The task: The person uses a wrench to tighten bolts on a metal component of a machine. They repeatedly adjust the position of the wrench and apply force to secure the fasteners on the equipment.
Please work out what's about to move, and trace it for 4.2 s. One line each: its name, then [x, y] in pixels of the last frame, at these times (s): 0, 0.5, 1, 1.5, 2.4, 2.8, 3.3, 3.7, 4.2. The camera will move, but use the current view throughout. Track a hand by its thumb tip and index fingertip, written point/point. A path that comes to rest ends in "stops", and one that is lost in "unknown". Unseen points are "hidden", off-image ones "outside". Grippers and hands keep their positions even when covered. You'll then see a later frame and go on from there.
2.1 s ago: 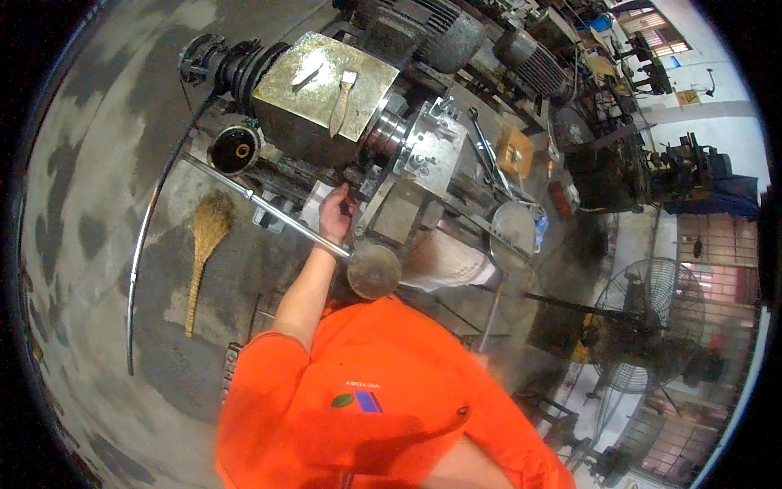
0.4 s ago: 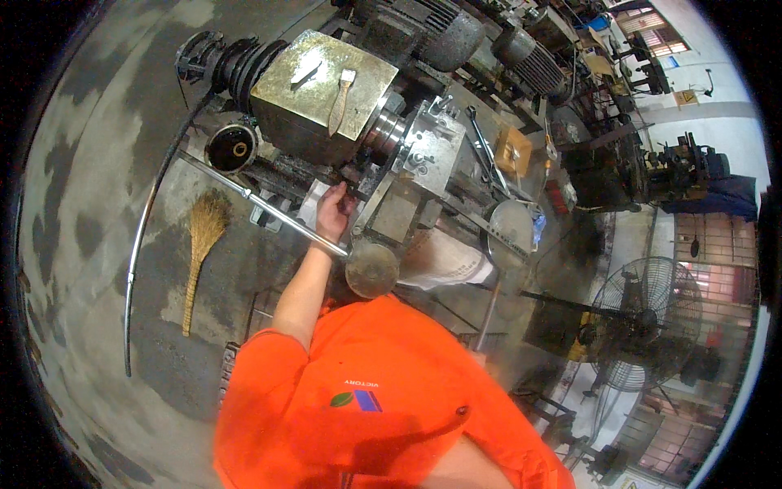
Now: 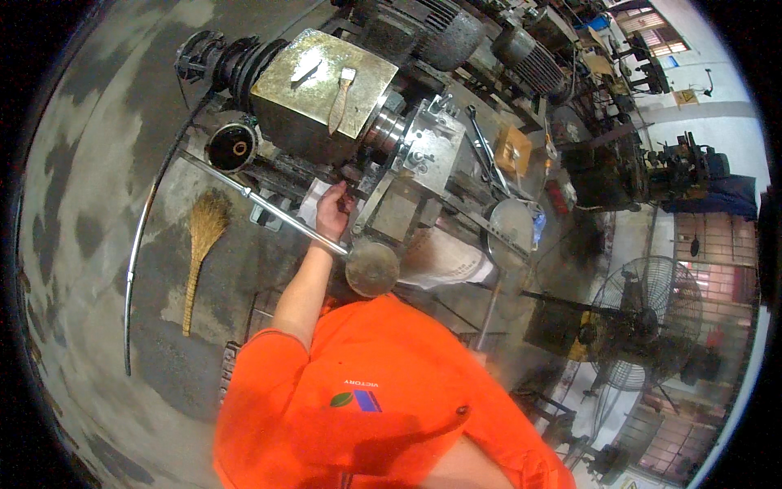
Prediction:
left hand: [340, 187]/[343, 184] [342, 184]/[344, 188] [340, 190]/[342, 185] [340, 183]/[341, 187] [245, 177]/[236, 173] [249, 174]/[240, 169] stops
right hand: [461, 355]/[459, 356] [460, 355]/[461, 355] [459, 356]/[461, 354] [464, 352]/[466, 354] [500, 341]/[502, 344] [478, 347]/[478, 350] [473, 349]/[473, 350] [471, 350]/[471, 354] [464, 349]/[468, 357]

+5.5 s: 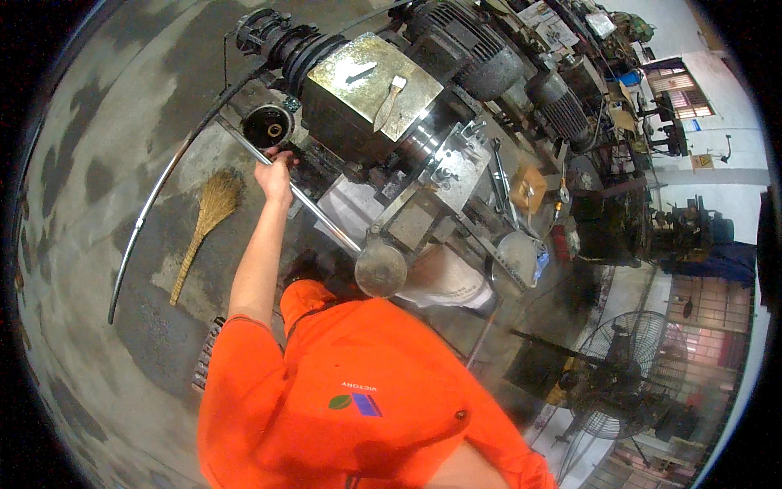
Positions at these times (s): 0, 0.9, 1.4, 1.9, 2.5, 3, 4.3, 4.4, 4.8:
steel carriage feed lever: [480, 339] [483, 341] [484, 338] [484, 339] [493, 338] [491, 335] [497, 347] [498, 348] hidden
left hand: [285, 154]/[276, 149] [287, 154]/[278, 149] [285, 157]/[277, 148] [285, 156]/[278, 148] [287, 151]/[278, 147] [285, 152]/[278, 146] [276, 181]/[270, 173] [297, 183]/[293, 171] [424, 198]/[412, 175]
right hand: [455, 366]/[455, 378] [457, 372]/[456, 379] [460, 370]/[460, 377] [463, 371]/[462, 376] [472, 370]/[470, 374] [470, 371]/[467, 376] [511, 275]/[508, 261] [501, 259]/[499, 239] [467, 225]/[468, 197]

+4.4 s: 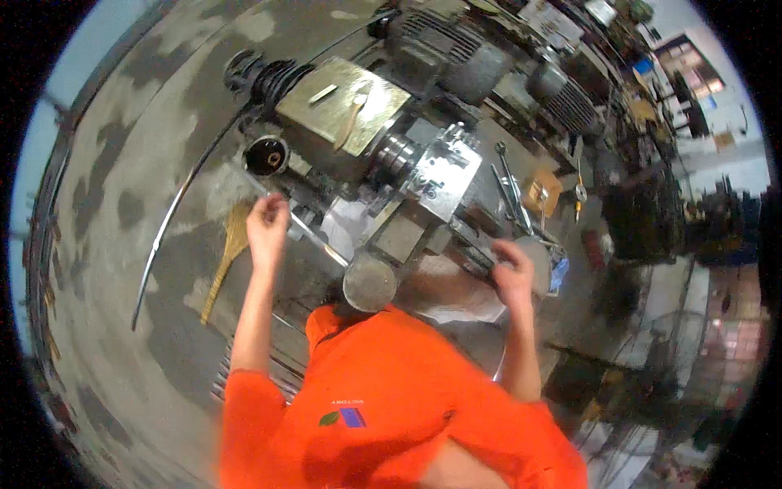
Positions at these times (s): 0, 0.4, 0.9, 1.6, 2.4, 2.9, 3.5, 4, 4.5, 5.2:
small steel cutting tool bit: hidden [423, 194] [422, 187] [412, 185] stops
left hand: [287, 206]/[284, 196] [406, 210]/[393, 189] [409, 201]/[402, 181] [408, 202]/[401, 185] [408, 201]/[402, 183] [406, 207]/[400, 184] [395, 178]/[408, 168] stops
right hand: [500, 267]/[497, 246] [455, 233]/[453, 204] [434, 230]/[435, 201] [424, 222]/[427, 196] [422, 222]/[424, 195] [431, 226]/[430, 197] [435, 223]/[436, 196] [434, 222]/[436, 196] [435, 222]/[437, 196] [480, 375]/[505, 364]

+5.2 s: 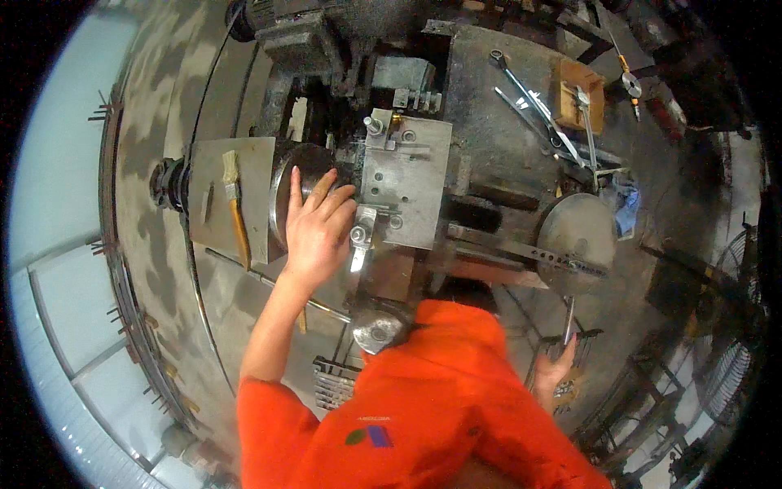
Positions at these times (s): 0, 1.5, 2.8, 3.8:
steel carriage feed lever: [569, 323] [572, 317] [563, 308] [563, 308]
right hand: [549, 352]/[577, 334] [552, 345]/[570, 329] [416, 256]/[408, 219] [409, 250]/[403, 217]

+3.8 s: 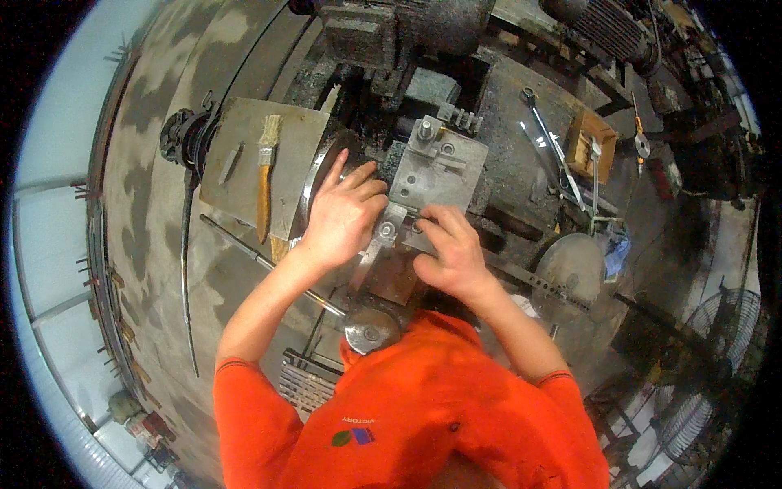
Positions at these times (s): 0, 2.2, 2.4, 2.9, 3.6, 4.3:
left hand: [370, 209]/[380, 199] [398, 237]/[380, 230] stops

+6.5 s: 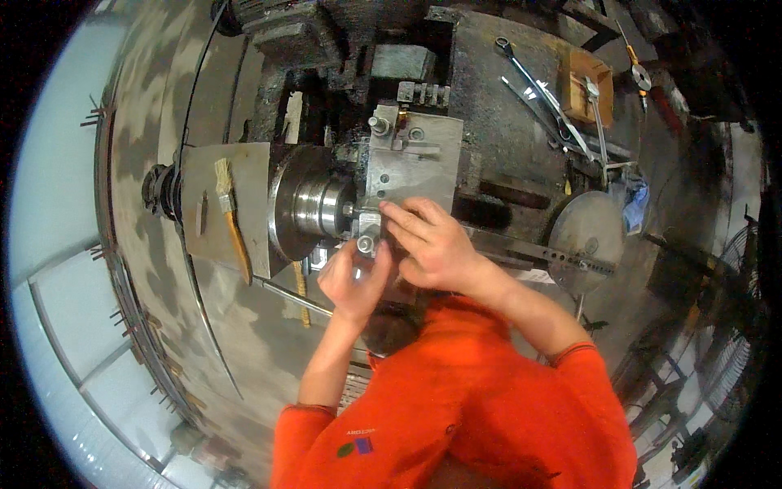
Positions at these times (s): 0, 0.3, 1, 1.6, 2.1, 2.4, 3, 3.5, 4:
steel carriage feed lever: [580, 307] [580, 307] [580, 307] [583, 310] [584, 312] [590, 306] [606, 303] [593, 305] [597, 305]
left hand: [380, 244]/[360, 239] [381, 246]/[360, 241] [383, 243]/[365, 238] [321, 277]/[308, 267] [301, 260]/[297, 250] stops
right hand: [408, 258]/[395, 221] [410, 258]/[396, 223] [413, 257]/[397, 222] [545, 310]/[564, 275] [556, 347]/[586, 328] [565, 341]/[591, 325] [582, 330]/[585, 331] [574, 332]/[578, 332] [586, 332]/[594, 326]

